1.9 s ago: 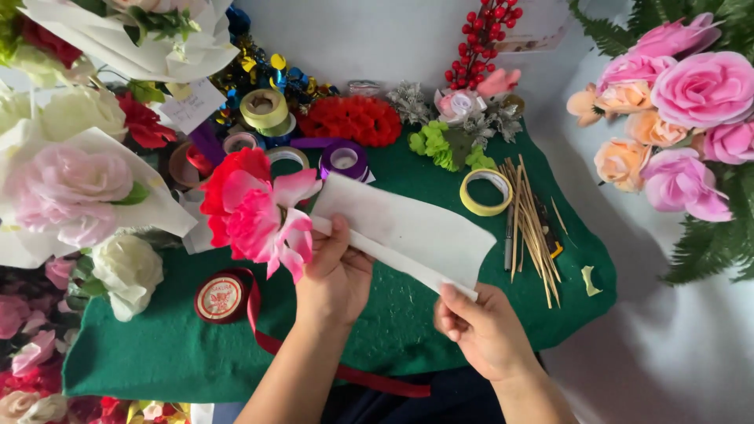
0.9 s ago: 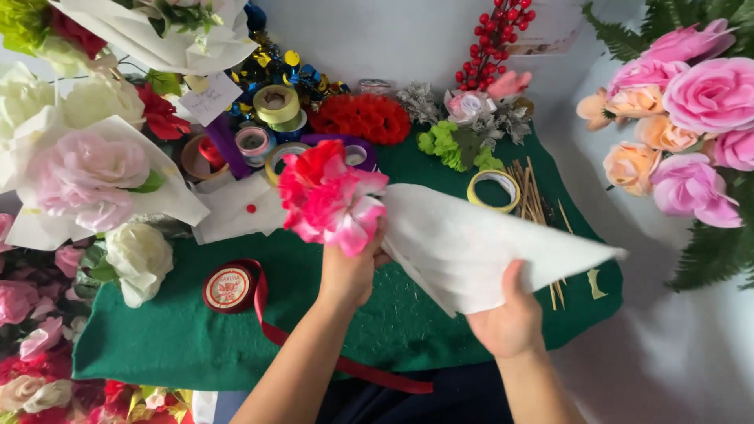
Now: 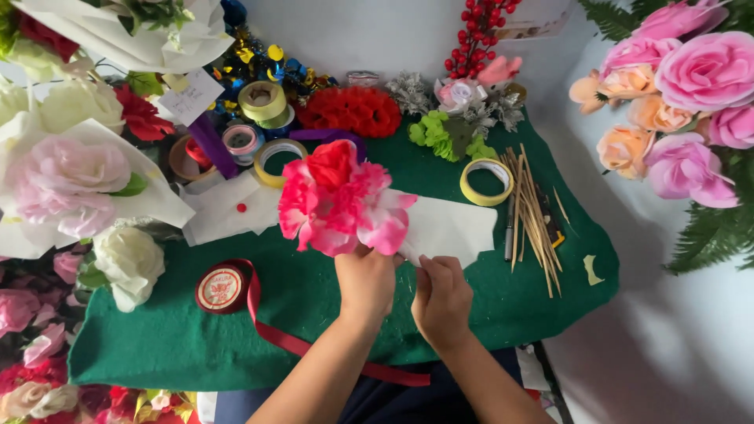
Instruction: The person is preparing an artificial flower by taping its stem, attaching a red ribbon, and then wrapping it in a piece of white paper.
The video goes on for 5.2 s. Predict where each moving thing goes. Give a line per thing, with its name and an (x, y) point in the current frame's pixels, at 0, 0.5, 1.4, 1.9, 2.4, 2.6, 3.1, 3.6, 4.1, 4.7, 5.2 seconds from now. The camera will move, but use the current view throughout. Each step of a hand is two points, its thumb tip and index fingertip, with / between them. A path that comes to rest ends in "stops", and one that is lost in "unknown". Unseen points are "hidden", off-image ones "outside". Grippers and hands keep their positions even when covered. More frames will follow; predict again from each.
pink and red artificial flower: (342, 200) (340, 191) (261, 199) (342, 207) (316, 205) (324, 213) (329, 223) stops
white paper sheet: (443, 231) (442, 233) (384, 259) (431, 297) (447, 270) (429, 265) (416, 294) stops
left hand: (395, 227)/(393, 218) (393, 232)/(400, 229) (325, 225)/(338, 234) (371, 269)/(383, 273) (349, 256)/(340, 275) (348, 262)/(341, 281) (344, 271)/(338, 287) (339, 277)/(330, 267) (338, 277)/(319, 259) (337, 269)/(325, 253) (332, 272)/(321, 259)
right hand: (419, 271)/(424, 264) (427, 271)/(424, 269) (441, 284)/(442, 296) (487, 270)/(449, 265) (510, 266)/(501, 235) (494, 278)/(490, 259) (430, 262)/(428, 233) (385, 272)/(382, 241) (360, 254)/(367, 248) (346, 256)/(354, 246) (346, 255)/(357, 251)

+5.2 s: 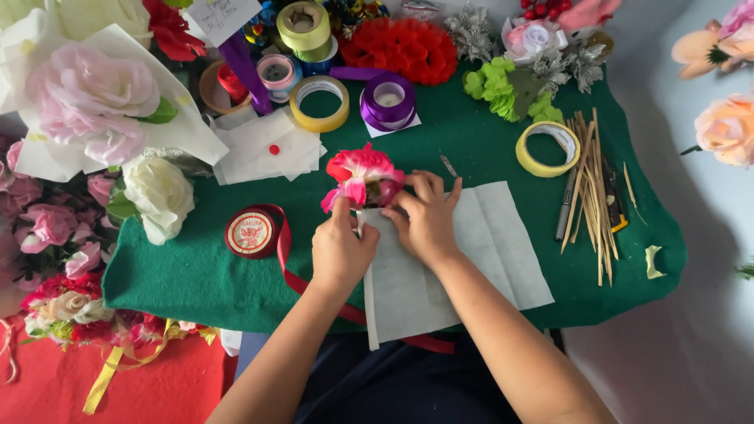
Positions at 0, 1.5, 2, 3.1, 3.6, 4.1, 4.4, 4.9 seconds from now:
pink and red artificial flower: (364, 179) (336, 179) (331, 187) (322, 192) (316, 197) (339, 215) stops
white paper sheet: (452, 261) (436, 249) (435, 256) (437, 247) (425, 253) (453, 228) (457, 224) (460, 214)
left hand: (367, 230)/(356, 215) (345, 234)/(340, 229) (344, 238)/(339, 236) (344, 249)/(342, 247) (338, 251)/(352, 248) (386, 263)/(383, 268) (393, 264)/(389, 265) (385, 259)/(393, 263)
right hand: (383, 214)/(395, 211) (408, 258)/(414, 241) (442, 226)/(447, 193) (380, 318)/(383, 330) (482, 216)/(498, 210) (487, 152)/(489, 153) (466, 175)/(475, 158) (442, 309)/(435, 299)

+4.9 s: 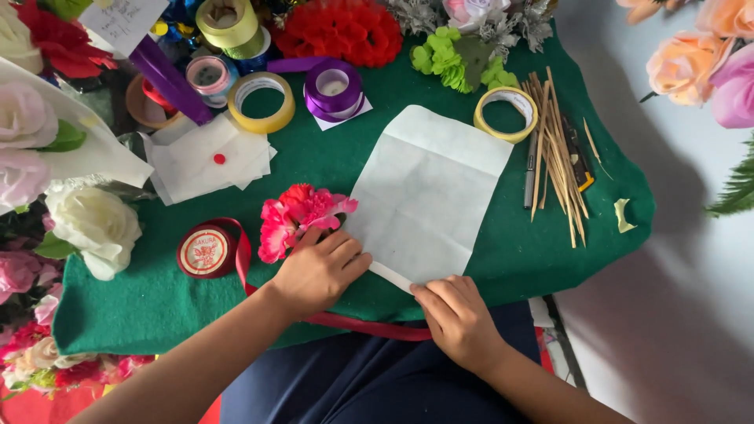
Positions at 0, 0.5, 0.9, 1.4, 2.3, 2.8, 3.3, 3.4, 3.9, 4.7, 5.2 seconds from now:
left hand: (354, 255)/(363, 258) (354, 253)/(362, 261) (366, 256)/(361, 267) (367, 254)/(363, 261) (360, 251)/(370, 262) (362, 253)/(368, 259) (371, 257)/(367, 265) (360, 259)/(367, 266) (364, 261)/(376, 271) (371, 253)/(369, 262) (386, 302)/(404, 274)
right hand: (420, 297)/(412, 288) (424, 293)/(412, 285) (425, 292)/(413, 289) (424, 288)/(415, 289) (432, 283)/(417, 289) (429, 281)/(413, 283) (434, 283)/(418, 290) (435, 281)/(423, 294) (408, 291)/(409, 278) (421, 287)/(404, 274) (426, 287)/(407, 280)

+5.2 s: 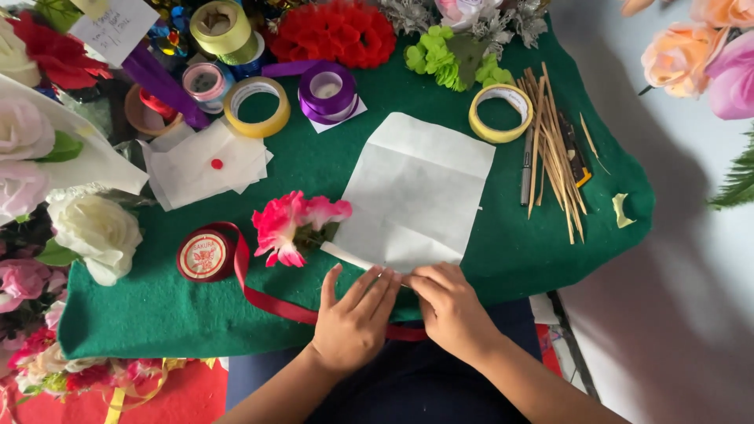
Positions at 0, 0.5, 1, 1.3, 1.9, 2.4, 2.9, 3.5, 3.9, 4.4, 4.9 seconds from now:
white paper sheet: (412, 196) (410, 197) (409, 197) (408, 196) (408, 189) (408, 214) (403, 220) (408, 200) (396, 218) (412, 202) (401, 217)
left hand: (382, 304)/(399, 276) (378, 319)/(395, 276) (377, 315)/(399, 278) (372, 320)/(390, 267) (375, 292)/(391, 260) (390, 271)/(388, 259) (384, 270)/(389, 261) (374, 291)/(395, 263) (365, 291)/(396, 261) (362, 296)/(395, 263) (375, 289)/(392, 263)
right hand: (423, 288)/(404, 281) (417, 291)/(406, 279) (414, 297)/(403, 280) (411, 291)/(407, 279) (408, 283)/(400, 275) (411, 114)/(407, 110) (352, 169)/(351, 124) (367, 231)/(349, 196) (419, 204)/(420, 212) (473, 103)/(465, 92) (397, 153)/(411, 144)

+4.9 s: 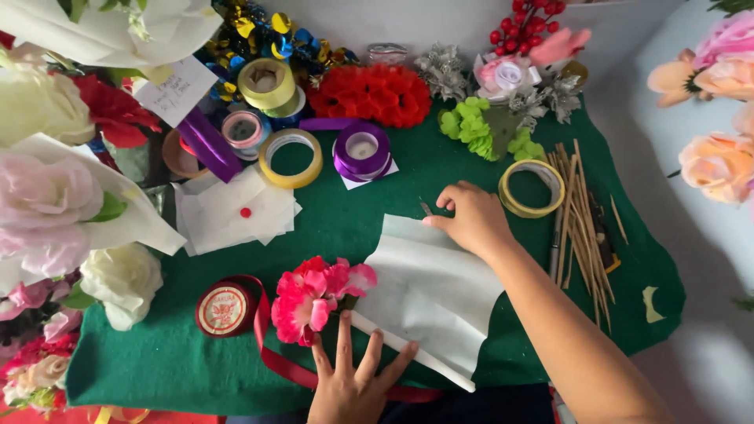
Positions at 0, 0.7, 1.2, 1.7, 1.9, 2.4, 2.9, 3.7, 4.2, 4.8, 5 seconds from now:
white paper sheet: (429, 297) (428, 296) (437, 267) stops
small metal cutter blade: (425, 208) (442, 190) (422, 234) (398, 287) (388, 310) (375, 300) (367, 307) hidden hidden hidden hidden
left hand: (393, 365)/(415, 342) (393, 364)/(415, 344) (389, 369)/(417, 343) (375, 379)/(400, 336) (380, 371)/(400, 337) (373, 365)/(397, 332) (377, 359)/(396, 326) (371, 377)/(390, 334) (364, 371)/(387, 344) (372, 377)/(404, 341) (378, 371)/(415, 347)
right hand: (425, 219)/(440, 210) (446, 193)/(443, 190) (454, 200)/(447, 170) (434, 241)/(420, 231) (395, 313)/(391, 301) (380, 308)/(371, 301) (378, 312)/(372, 312) (384, 322)/(383, 333) (390, 323)/(388, 335) (402, 330)/(400, 340) (407, 331)/(409, 341)

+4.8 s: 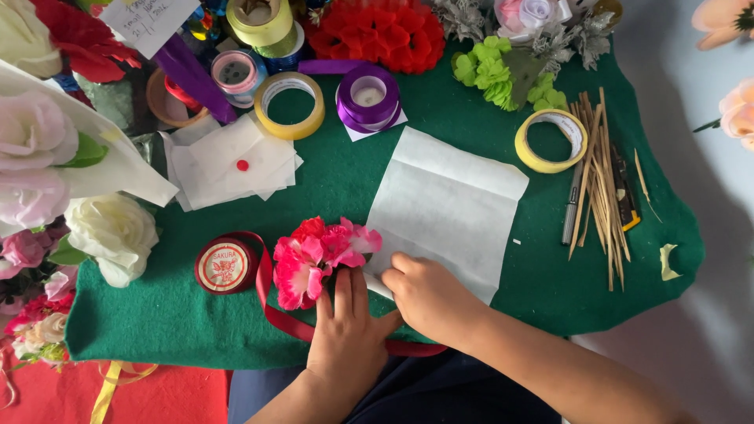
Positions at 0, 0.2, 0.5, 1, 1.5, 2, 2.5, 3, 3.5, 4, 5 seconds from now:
white paper sheet: (444, 217) (444, 217) (444, 217) (444, 217) (444, 217) (444, 217) (444, 217) (444, 217) (436, 230) (444, 206) (537, 136)
small metal cutter blade: hidden hidden (406, 283) (430, 292) (466, 312) (522, 324) (579, 337) (569, 318) (553, 288) stops
left hand: (373, 335)/(406, 300) (379, 330)/(418, 306) (381, 319)/(431, 305) (376, 326)/(431, 305) (372, 326)/(430, 305) (370, 328)/(427, 305) (365, 321)/(431, 300) (376, 332)/(409, 286) stops
right hand: (404, 289)/(402, 299) (410, 290)/(411, 300) (419, 293)/(426, 309) (438, 302)/(442, 315) (472, 317)/(459, 319) (511, 333)/(492, 326) (570, 332)/(563, 322) (492, 247)/(495, 225) (442, 157)/(442, 157) (464, 147)/(436, 134) (531, 84)/(532, 99)

